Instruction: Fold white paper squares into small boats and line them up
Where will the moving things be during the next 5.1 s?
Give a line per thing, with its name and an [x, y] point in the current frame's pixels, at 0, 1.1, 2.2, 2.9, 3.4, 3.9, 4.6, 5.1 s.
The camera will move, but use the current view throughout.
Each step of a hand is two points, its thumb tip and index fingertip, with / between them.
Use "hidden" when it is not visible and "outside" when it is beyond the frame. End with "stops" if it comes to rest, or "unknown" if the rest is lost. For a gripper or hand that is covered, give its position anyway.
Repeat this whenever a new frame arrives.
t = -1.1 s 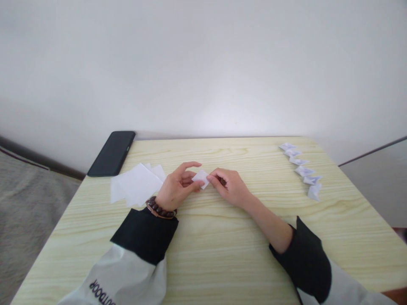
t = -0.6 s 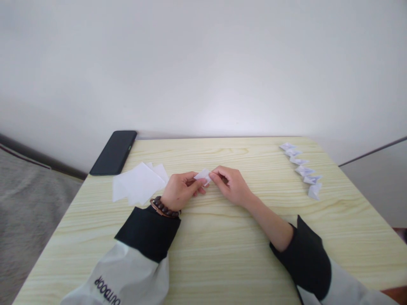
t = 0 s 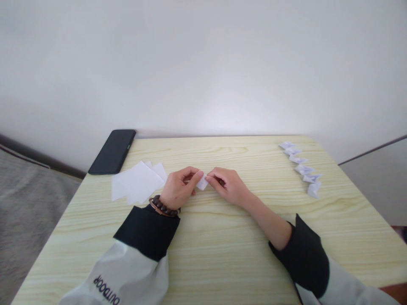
small folded white paper: [203, 181] [202, 174] [206, 181] [206, 180] [205, 177] [205, 172] [207, 175] [207, 176]
left hand: [205, 174]/[204, 179] [207, 180]/[203, 174] [205, 186]/[206, 181] [203, 181]/[204, 181] [201, 176]/[202, 176] [203, 174]/[202, 173] stops
right hand: [207, 179]/[209, 185] [210, 175]/[212, 183] [210, 186]/[208, 179] [212, 180]/[209, 180] [212, 175]/[210, 178] [213, 174]/[211, 175] [215, 174]/[214, 176] [213, 174]/[215, 176]

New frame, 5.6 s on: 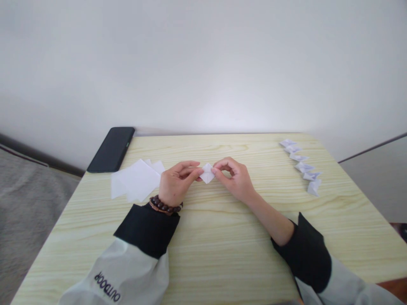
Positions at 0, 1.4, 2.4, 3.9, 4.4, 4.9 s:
left hand: [205, 170]/[200, 166] [207, 173]/[205, 177] [206, 170]/[202, 173] [207, 171]/[203, 170] [210, 176]/[204, 173] [206, 172]/[201, 170]
right hand: [214, 171]/[216, 172] [211, 176]/[211, 182] [212, 173]/[212, 180] [210, 174]/[212, 181] [211, 172]/[211, 176] [211, 176]/[211, 180]

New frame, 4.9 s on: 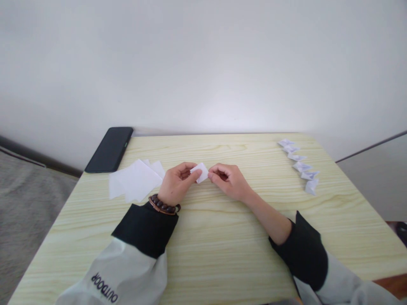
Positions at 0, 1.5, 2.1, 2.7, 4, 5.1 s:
left hand: [204, 172]/[199, 170] [206, 176]/[202, 181] [206, 175]/[204, 173] [202, 168]/[201, 170] [201, 177]/[202, 176] [199, 174]/[202, 172]

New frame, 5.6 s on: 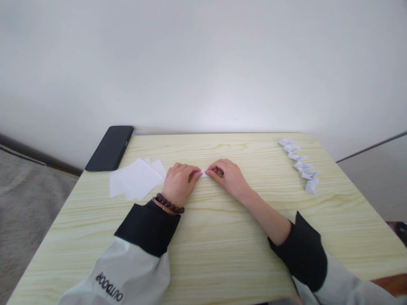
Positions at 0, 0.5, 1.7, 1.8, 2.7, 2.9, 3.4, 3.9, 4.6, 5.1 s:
left hand: [200, 173]/[199, 173] [202, 174]/[200, 167] [203, 172]/[203, 169] [205, 173]/[203, 170] [206, 174]/[204, 177] [205, 173]/[204, 175] [206, 175]/[205, 180] [204, 171]/[203, 182] [206, 175]/[204, 178] [207, 177]/[206, 170]
right hand: [206, 172]/[209, 174] [208, 171]/[209, 170] [208, 172]/[208, 170] [207, 174]/[208, 173] [207, 181]/[213, 190] [209, 179]/[213, 187] [211, 175]/[219, 185] [212, 174]/[215, 186] [210, 179]/[214, 189] [214, 172]/[219, 186]

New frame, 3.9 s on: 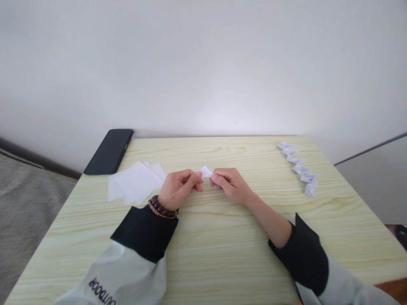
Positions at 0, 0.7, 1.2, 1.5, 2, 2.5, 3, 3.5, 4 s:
left hand: [203, 174]/[202, 185] [205, 178]/[203, 181] [206, 180]/[205, 173] [202, 175]/[205, 174] [205, 176]/[205, 175] [204, 175]/[201, 174] [208, 179]/[204, 177] [204, 178]/[203, 181] [201, 172]/[201, 179]
right hand: [211, 177]/[214, 189] [209, 182]/[213, 192] [213, 175]/[218, 189] [210, 177]/[212, 180] [208, 178]/[207, 177] [209, 177]/[209, 177] [209, 180]/[209, 182] [210, 176]/[215, 187] [213, 172]/[215, 183]

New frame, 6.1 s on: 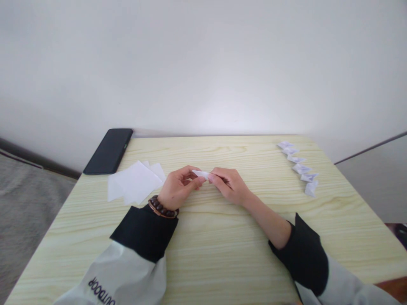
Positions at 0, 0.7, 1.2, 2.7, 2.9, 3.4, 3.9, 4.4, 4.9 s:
left hand: [207, 179]/[204, 176] [204, 171]/[201, 169] [206, 173]/[204, 170] [208, 176]/[206, 168] [209, 181]/[207, 170] [208, 178]/[206, 169] [205, 175]/[204, 169] [207, 179]/[205, 174] [208, 179]/[205, 176]
right hand: [210, 177]/[213, 187] [208, 180]/[211, 187] [206, 184]/[211, 188] [207, 178]/[207, 178] [207, 178]/[209, 179] [210, 178]/[206, 177] [211, 179]/[205, 178] [210, 177]/[209, 174] [209, 177]/[209, 178]

